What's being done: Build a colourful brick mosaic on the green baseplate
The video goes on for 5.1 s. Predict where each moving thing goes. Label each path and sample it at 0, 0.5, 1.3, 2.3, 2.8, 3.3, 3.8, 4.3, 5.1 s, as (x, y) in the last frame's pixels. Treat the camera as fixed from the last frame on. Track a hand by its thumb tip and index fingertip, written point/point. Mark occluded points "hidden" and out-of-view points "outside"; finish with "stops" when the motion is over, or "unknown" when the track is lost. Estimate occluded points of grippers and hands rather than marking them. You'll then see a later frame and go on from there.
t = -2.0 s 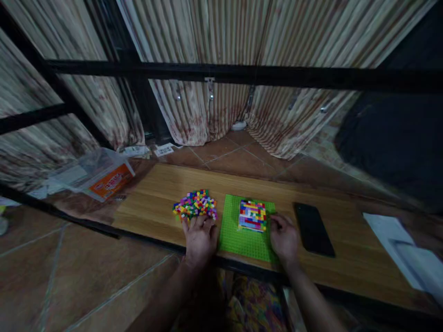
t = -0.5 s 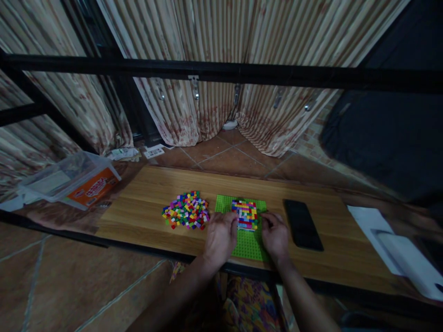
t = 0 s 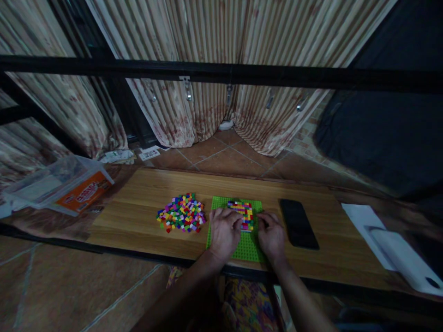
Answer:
left hand: (242, 220)/(245, 220) (238, 219)/(242, 218) (238, 219)/(240, 222) (240, 227)/(241, 224) (181, 222)/(183, 214) (180, 215)/(184, 216) (203, 222)/(208, 224) (205, 221)/(209, 223) (202, 217)/(206, 219)

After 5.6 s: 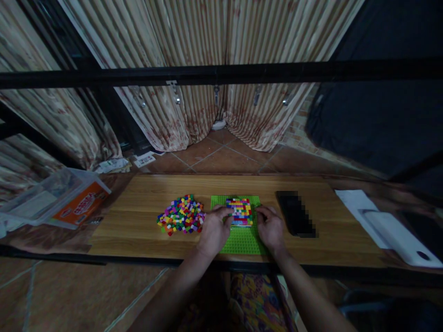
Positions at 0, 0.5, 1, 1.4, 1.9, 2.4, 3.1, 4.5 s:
small toy brick: (231, 213) (237, 210) (242, 210) (243, 210) hidden hidden hidden hidden
left hand: (230, 217)/(237, 215) (235, 216)/(241, 210) (239, 215)/(245, 216) (240, 215)/(245, 216) (241, 215)/(244, 219) (238, 215)/(241, 215) (235, 225)/(243, 213) (155, 206)/(157, 201)
right hand: (260, 213)/(254, 211) (260, 213)/(253, 211) (260, 214)/(253, 211) (260, 214)/(253, 211) (260, 214)/(253, 211) (260, 214)/(253, 211) (260, 214)/(254, 212) (196, 232)/(194, 229)

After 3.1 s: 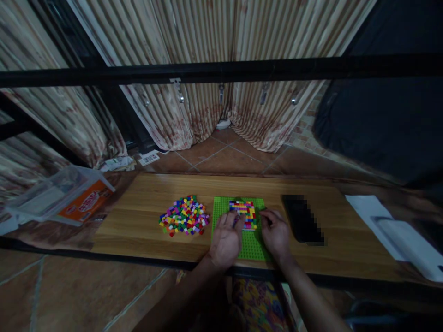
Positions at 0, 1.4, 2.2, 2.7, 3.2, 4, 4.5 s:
small purple brick: hidden hidden hidden (195, 232) (208, 244) (257, 225) (253, 218)
left hand: (238, 229)/(246, 217) (157, 206)/(159, 201) stops
right hand: (264, 217)/(258, 215) (197, 234)/(196, 230) (197, 234)/(197, 230) (197, 234)/(196, 231) (208, 246)/(206, 243) (256, 229)/(255, 223) (255, 221)/(253, 220)

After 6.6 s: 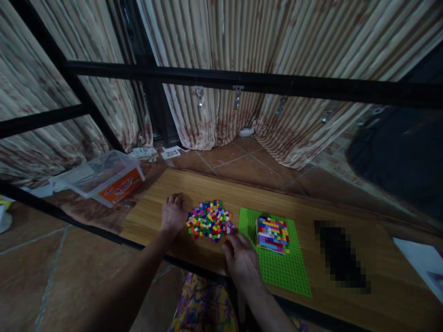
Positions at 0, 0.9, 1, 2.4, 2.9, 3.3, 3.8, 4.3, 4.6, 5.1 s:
small red brick: (224, 241) (261, 252) (262, 251) (264, 225) (266, 226) (266, 226) hidden hidden hidden hidden
small magenta brick: hidden hidden hidden hidden hidden hidden hidden (232, 230) (233, 231) (242, 242)
right hand: (227, 244)/(223, 239) (261, 255)/(261, 255) (262, 256)/(263, 254) (269, 230)/(264, 226) (270, 228)/(267, 225) (270, 229)/(268, 221) (269, 231)/(269, 224) (234, 234)/(230, 228) (236, 235)/(229, 229) (247, 248)/(238, 244)

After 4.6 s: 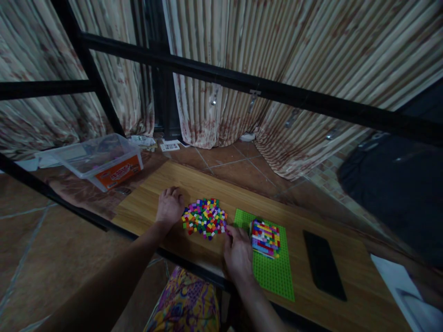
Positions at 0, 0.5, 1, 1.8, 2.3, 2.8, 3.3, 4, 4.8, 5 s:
small magenta brick: (227, 231) (236, 242) (273, 248) (269, 241) (275, 241) (273, 239) (272, 240) hidden hidden hidden
right hand: (230, 235)/(224, 228) (240, 249)/(232, 244) (279, 255)/(275, 248) (273, 246)/(270, 242) (277, 246)/(276, 240) (275, 242)/(274, 239) (275, 243)/(273, 239) (283, 238)/(278, 235) (298, 217)/(287, 226) (294, 198)/(281, 211)

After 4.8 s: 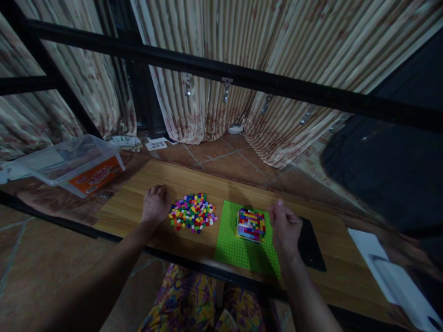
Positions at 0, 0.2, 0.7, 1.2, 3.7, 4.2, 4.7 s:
right hand: (278, 202)/(270, 212) (274, 185)/(263, 198) (263, 191)/(254, 202) (253, 193)/(246, 205) (287, 233)/(306, 233) (301, 242)/(302, 234) unknown

